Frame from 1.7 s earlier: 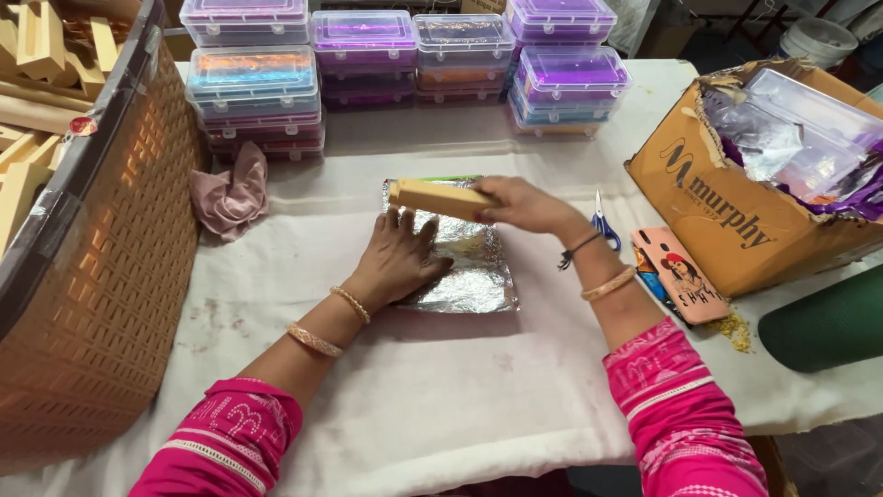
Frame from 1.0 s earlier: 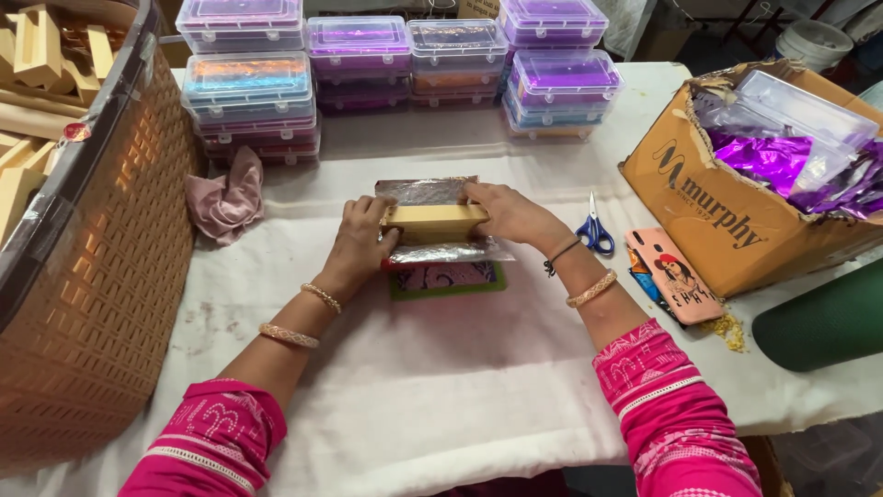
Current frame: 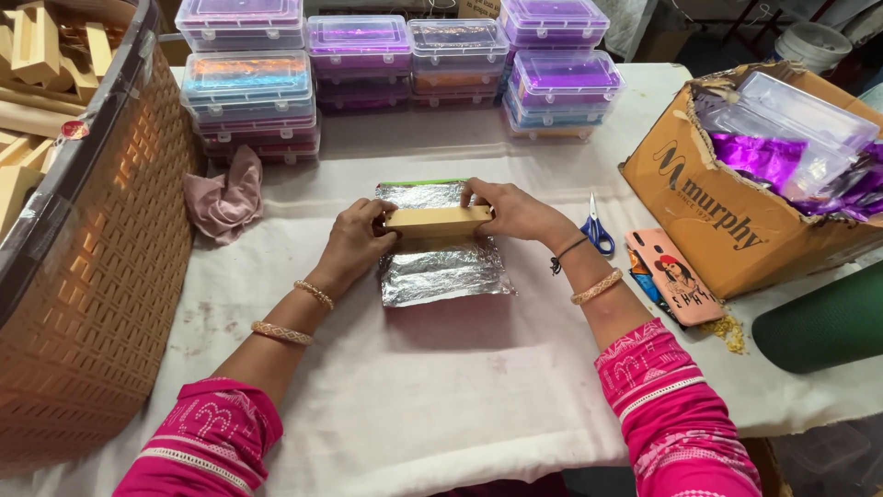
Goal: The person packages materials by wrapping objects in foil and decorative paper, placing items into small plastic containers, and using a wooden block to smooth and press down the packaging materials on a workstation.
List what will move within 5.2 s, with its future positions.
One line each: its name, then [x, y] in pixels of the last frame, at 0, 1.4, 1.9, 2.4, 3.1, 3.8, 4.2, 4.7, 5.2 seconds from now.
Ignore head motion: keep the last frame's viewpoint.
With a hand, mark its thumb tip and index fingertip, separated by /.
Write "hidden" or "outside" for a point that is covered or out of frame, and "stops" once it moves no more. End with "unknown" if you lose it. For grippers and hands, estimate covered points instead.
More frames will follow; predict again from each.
left hand: [397, 234]/[396, 211] [398, 236]/[399, 207] [396, 235]/[398, 190] [400, 230]/[402, 222] [408, 229]/[394, 231] [400, 229]/[397, 220] [400, 241]/[405, 232] [401, 248]/[407, 227] [394, 259]/[406, 239]
right hand: [475, 235]/[468, 202] [487, 220]/[472, 216] [489, 218]/[473, 215] [491, 227]/[486, 219] [480, 223]/[488, 217] [477, 228]/[470, 205] [480, 240]/[473, 212] [480, 248]/[475, 218] [478, 253]/[476, 225]

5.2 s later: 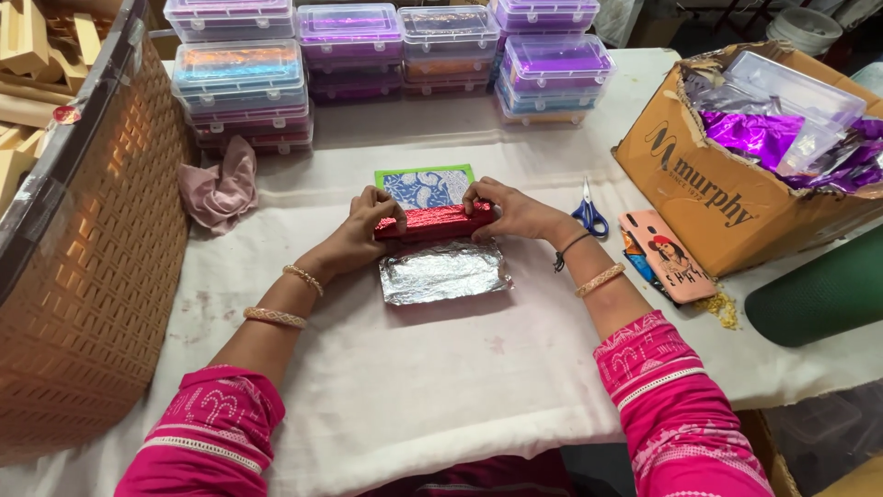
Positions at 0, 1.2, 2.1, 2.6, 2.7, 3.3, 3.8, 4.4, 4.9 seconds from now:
red and silver foil sheet: [440, 251] [445, 244] [454, 214] [443, 211] [442, 211] [439, 212] [436, 225] [448, 221] [448, 215]
left hand: [389, 252]/[401, 231] [436, 312]/[440, 283] [417, 198]/[411, 190] [410, 211]/[402, 191] [405, 207]/[400, 189] [393, 204]/[401, 199] [372, 209]/[385, 208] [420, 242]/[420, 210] [418, 235]/[417, 203]
right hand: [473, 244]/[470, 216] [470, 234]/[460, 221] [482, 239]/[467, 201] [467, 215]/[469, 197] [467, 214]/[472, 200] [467, 205]/[471, 169] [469, 208]/[460, 205] [469, 206]/[468, 208] [466, 228]/[467, 204]

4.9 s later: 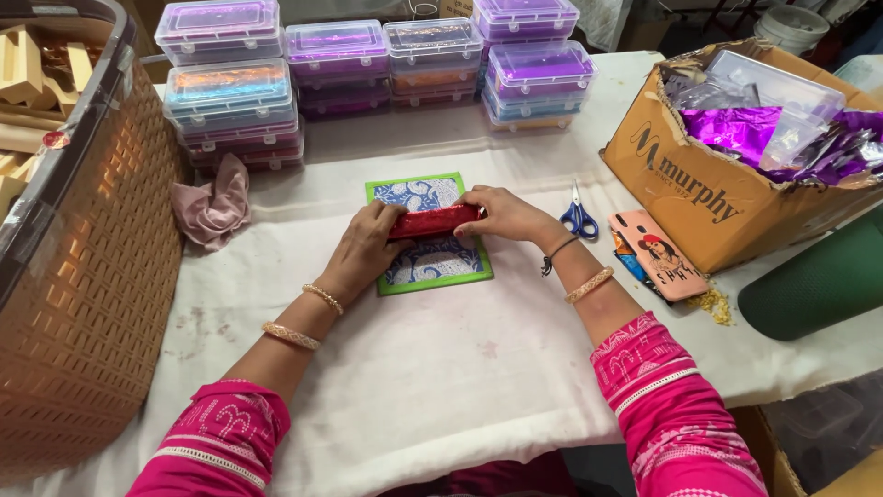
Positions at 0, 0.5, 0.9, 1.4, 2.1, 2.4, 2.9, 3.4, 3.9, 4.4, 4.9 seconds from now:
red and silver foil sheet: [435, 222] [427, 209] [425, 209] [423, 207] [415, 214] stops
left hand: [408, 244]/[405, 213] [410, 228]/[380, 191] [400, 232]/[378, 190] [396, 233]/[379, 192] [370, 254]/[342, 201] [358, 250]/[335, 201] [360, 242]/[333, 197] [379, 238]/[358, 229] outside outside outside
right hand: [455, 234]/[456, 211] [458, 207]/[470, 195] [456, 212]/[464, 195] [459, 217]/[464, 193] [500, 231]/[507, 204] [498, 231]/[518, 225] [504, 238]/[521, 234] [501, 239]/[529, 239] stops

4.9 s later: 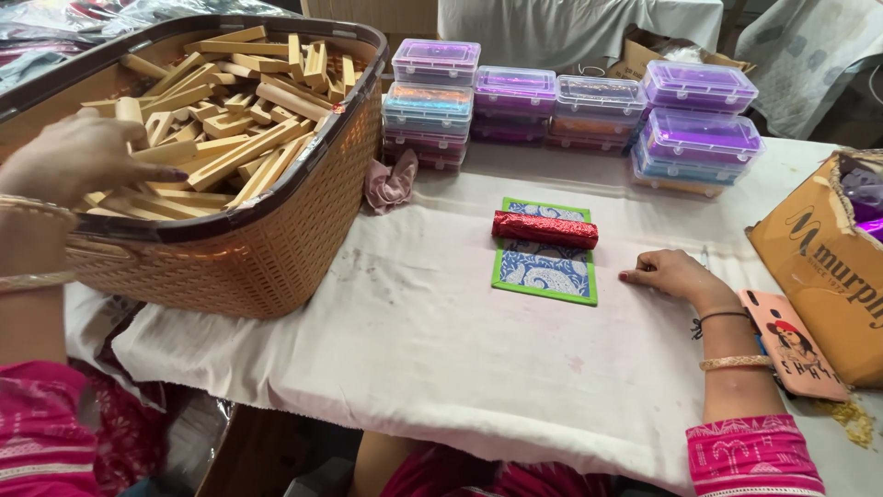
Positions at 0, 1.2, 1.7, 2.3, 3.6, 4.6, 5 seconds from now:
grooved wooden piece: hidden hidden [515, 216] [544, 259] [551, 260] [544, 258] [540, 256]
grooved wooden piece: hidden [235, 53] [548, 262] [557, 300] [548, 301] stops
pink cloth: [390, 182] [390, 182] [390, 182] [390, 182] [653, 219] [563, 259] [565, 252]
left hand: [179, 179]/[139, 174] [172, 72]/[165, 80] [525, 231]/[520, 229] [581, 320]/[577, 273] [524, 264]/[518, 245] [535, 268]/[545, 237] [540, 268]/[546, 242]
right hand: [618, 276]/[647, 287] [615, 268]/[638, 272] [578, 264]/[571, 249] [585, 272]/[579, 259] [641, 206]/[667, 188] [542, 261]/[545, 241] [561, 263]/[565, 249]

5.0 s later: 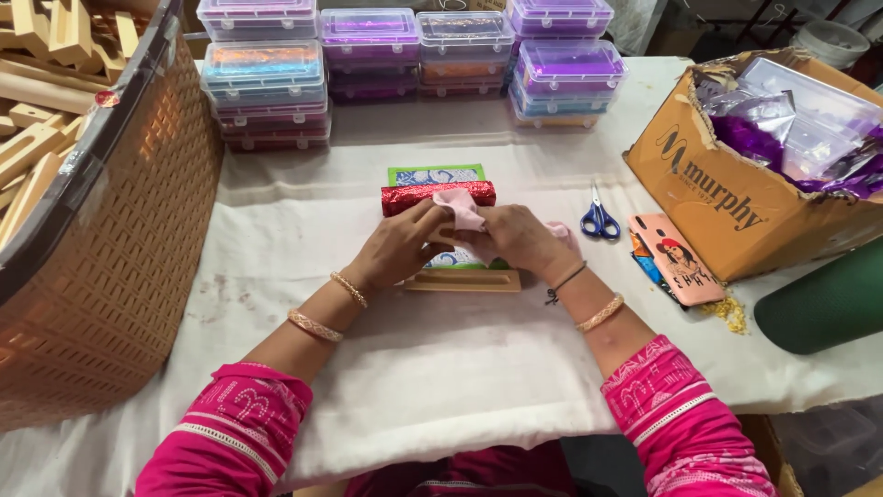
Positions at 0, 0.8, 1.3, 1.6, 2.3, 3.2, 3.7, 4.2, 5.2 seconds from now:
grooved wooden piece: [444, 239] [449, 229] [452, 223] [445, 228] [449, 230] [457, 226] [457, 226] [457, 226] [458, 236]
grooved wooden piece: [462, 280] [462, 280] [462, 280] [462, 280] [462, 280] [440, 276] [437, 254] [452, 250] [454, 257]
pink cloth: [469, 217] [465, 226] [484, 223] [473, 234] [528, 229] [486, 280] [458, 263] [542, 205] [512, 226]
left hand: [447, 248]/[447, 219] [444, 232]/[433, 214] [444, 219]/[421, 221] [442, 212]/[431, 217] [432, 249]/[414, 227] [426, 296]/[416, 263] [435, 258]/[427, 231] [417, 268]/[403, 237] [423, 239]/[423, 220]
right hand: [467, 236]/[469, 220] [461, 252]/[438, 217] [480, 237]/[482, 217] [466, 238]/[465, 217] [539, 235]/[522, 199] [507, 288]/[494, 269] [471, 280]/[450, 241] [531, 191]/[535, 227] [497, 243]/[507, 226]

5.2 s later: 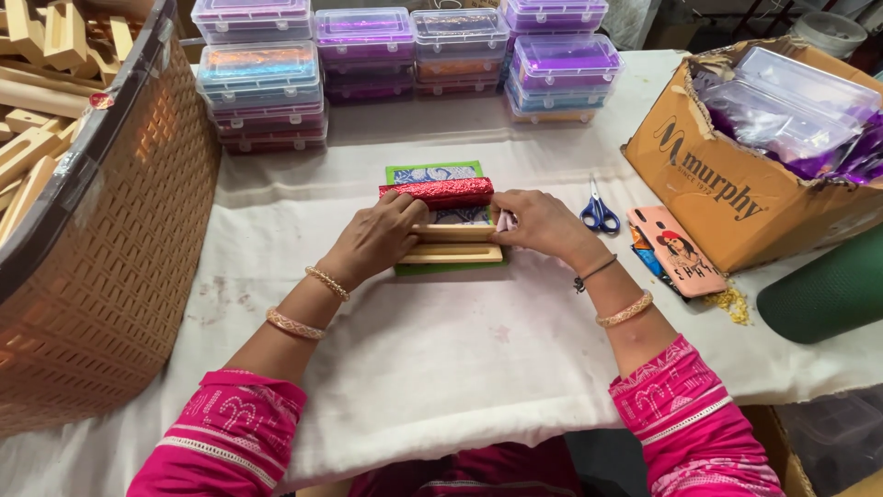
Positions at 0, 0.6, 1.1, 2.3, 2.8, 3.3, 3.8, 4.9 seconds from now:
grooved wooden piece: [453, 232] [447, 240] [433, 237] hidden [442, 232] [444, 232] [446, 237] [468, 229]
grooved wooden piece: [450, 254] [447, 251] [433, 248] hidden [446, 247] [443, 244] [438, 249] [449, 244]
pink cloth: [506, 221] [499, 228] [524, 231] [454, 258] [373, 189] [266, 157] [252, 174] [252, 174]
left hand: [419, 237]/[418, 217] [422, 266]/[413, 231] [425, 251]/[423, 232] [424, 244]/[436, 207] [351, 169]/[341, 161] [268, 179]/[260, 173] [440, 171]/[452, 163] [787, 171]/[754, 177]
right hand: [492, 239]/[502, 222] [488, 253]/[495, 229] [439, 259]/[428, 225] [461, 241]/[454, 217] [457, 241]/[458, 221] [465, 245]/[466, 227] [464, 258]/[458, 233] [465, 282]/[456, 240]

